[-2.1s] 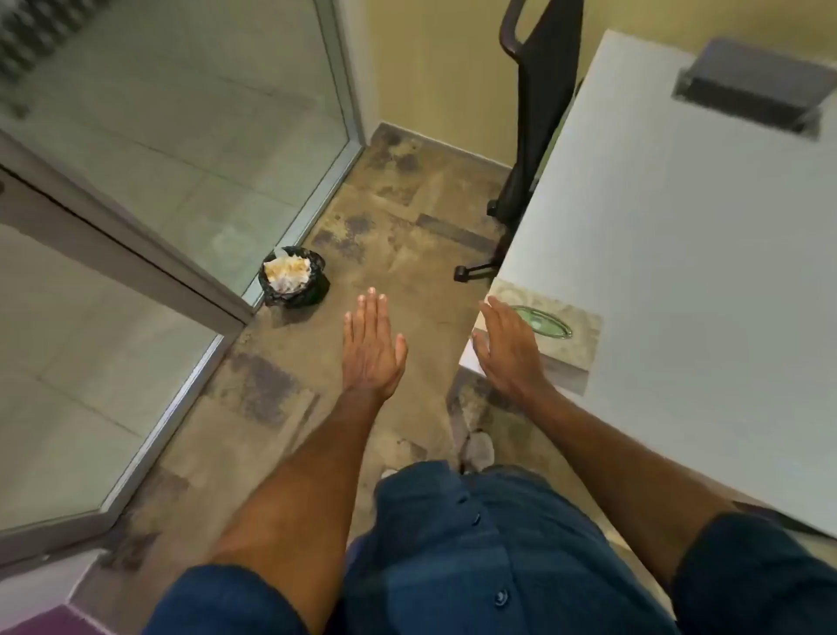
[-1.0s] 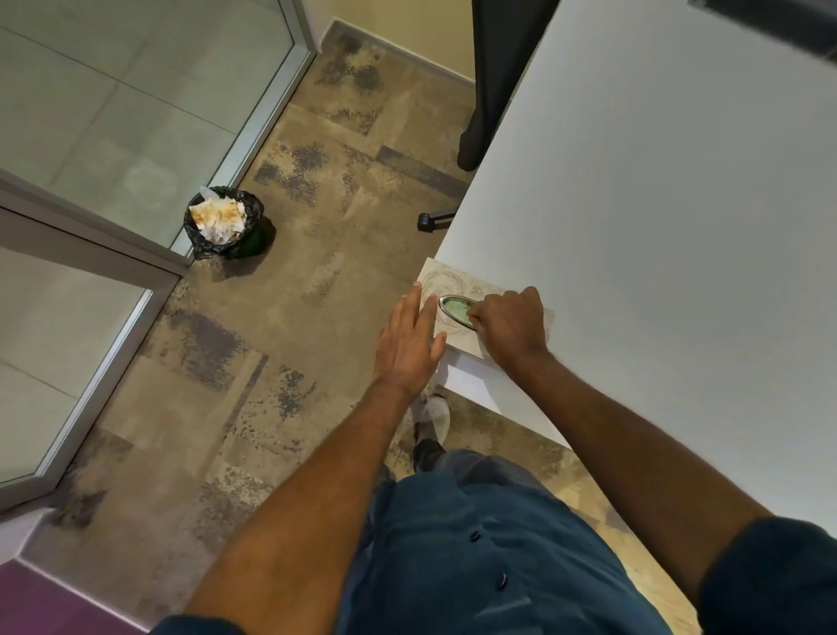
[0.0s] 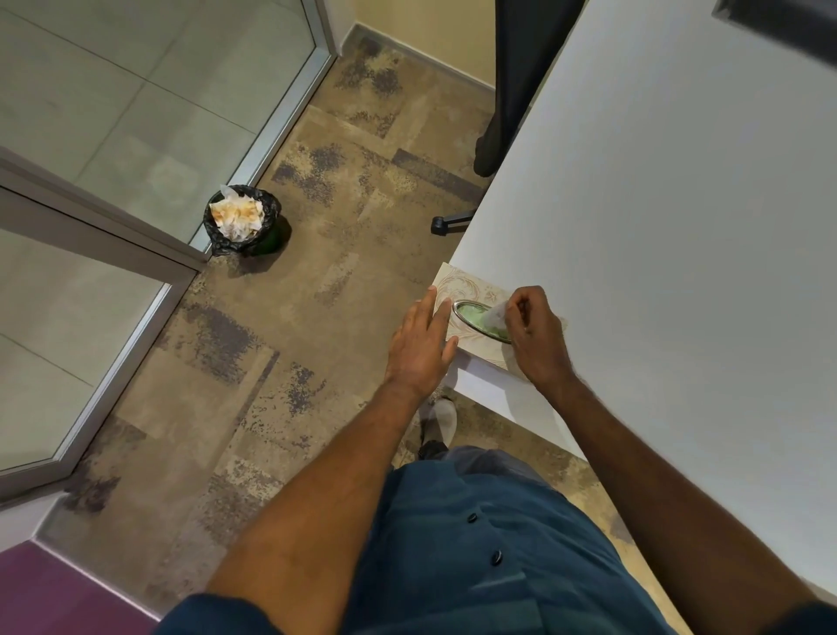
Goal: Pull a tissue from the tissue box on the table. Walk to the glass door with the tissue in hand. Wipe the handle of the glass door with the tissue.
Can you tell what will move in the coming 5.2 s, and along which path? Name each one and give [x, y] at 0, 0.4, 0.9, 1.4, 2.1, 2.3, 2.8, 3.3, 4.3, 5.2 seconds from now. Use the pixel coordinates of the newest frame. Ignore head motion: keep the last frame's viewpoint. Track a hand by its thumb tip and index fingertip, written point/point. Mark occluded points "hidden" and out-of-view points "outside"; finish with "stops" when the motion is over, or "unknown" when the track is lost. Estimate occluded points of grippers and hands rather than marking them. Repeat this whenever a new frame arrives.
white tissue: [497, 317] [488, 310] [272, 289] outside outside outside outside outside outside outside
left hand: [452, 339]/[443, 300] [449, 293]/[464, 301] [255, 282]/[265, 277] outside outside outside outside outside outside outside
right hand: [510, 301]/[512, 304] [502, 268]/[501, 265] [271, 243]/[273, 242] outside outside outside outside outside outside outside

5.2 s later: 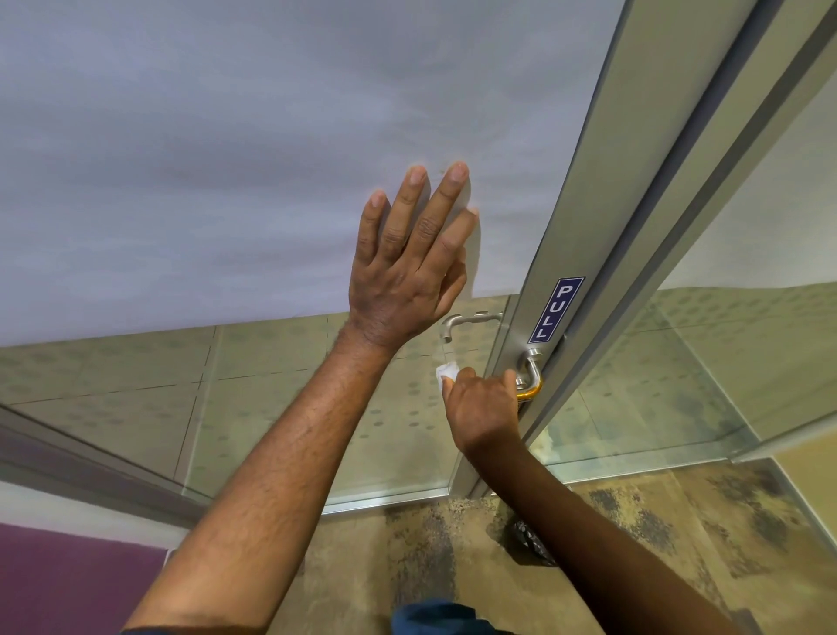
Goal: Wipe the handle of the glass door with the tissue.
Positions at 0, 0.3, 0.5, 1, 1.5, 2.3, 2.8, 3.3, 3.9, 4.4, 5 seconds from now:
white tissue: [447, 376] [454, 388] [468, 400] [451, 369] [483, 403] [455, 378] [468, 399] [470, 400] [480, 402] [473, 400] [519, 384]
right hand: [447, 377]/[466, 393] [467, 398]/[475, 381] [495, 404]/[488, 388] [455, 385]/[464, 384] [506, 401]/[505, 392] [449, 381]/[463, 392] [475, 397]/[483, 395] [487, 400]/[486, 392] [487, 396]/[495, 389] [481, 400]/[490, 390] [530, 400]/[523, 388]

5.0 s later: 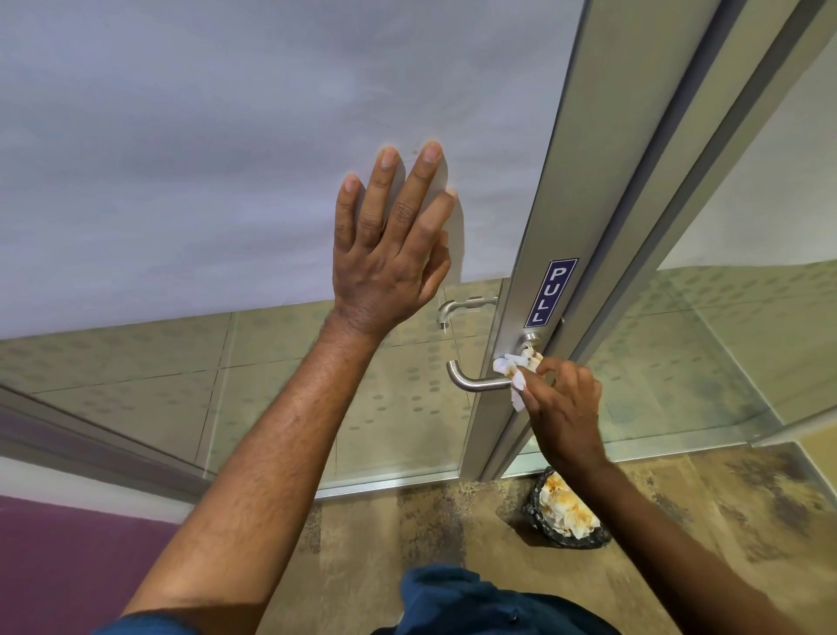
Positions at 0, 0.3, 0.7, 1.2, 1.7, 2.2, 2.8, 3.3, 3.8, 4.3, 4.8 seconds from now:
right hand: [525, 385]/[519, 373] [514, 388]/[509, 384] [524, 371]/[524, 376] [522, 360]/[517, 359] [535, 347]/[515, 359] [524, 350]/[514, 358] [522, 355]/[505, 362] [539, 357]/[511, 362] [524, 351]/[518, 360] [543, 347]/[520, 362] [530, 354]/[510, 360]

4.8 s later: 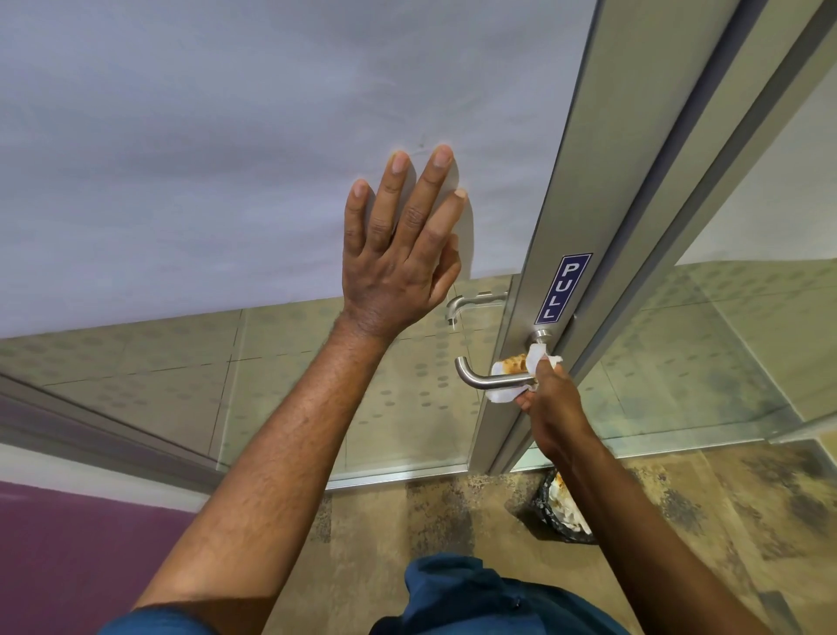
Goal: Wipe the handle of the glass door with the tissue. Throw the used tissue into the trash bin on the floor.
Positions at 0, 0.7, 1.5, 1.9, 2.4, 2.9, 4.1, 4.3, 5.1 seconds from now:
white tissue: [518, 371] [536, 366] [497, 389] [460, 368] [446, 360] [461, 370] [656, 479] [661, 486] [635, 482]
left hand: [435, 228]/[440, 184] [435, 228]/[442, 184] [436, 228]/[441, 183] [435, 226]/[440, 181] [435, 227]/[441, 181] [433, 232]/[443, 181] [619, 471]/[635, 449] [629, 491]/[637, 468] [603, 490]/[600, 465]
right hand: [541, 351]/[520, 357] [540, 368]/[548, 349] [499, 383]/[511, 378] [457, 370]/[475, 377] [463, 371]/[456, 368] [470, 384]/[472, 352] [674, 491]/[667, 476] [682, 495]/[676, 485] [661, 511]/[660, 500]

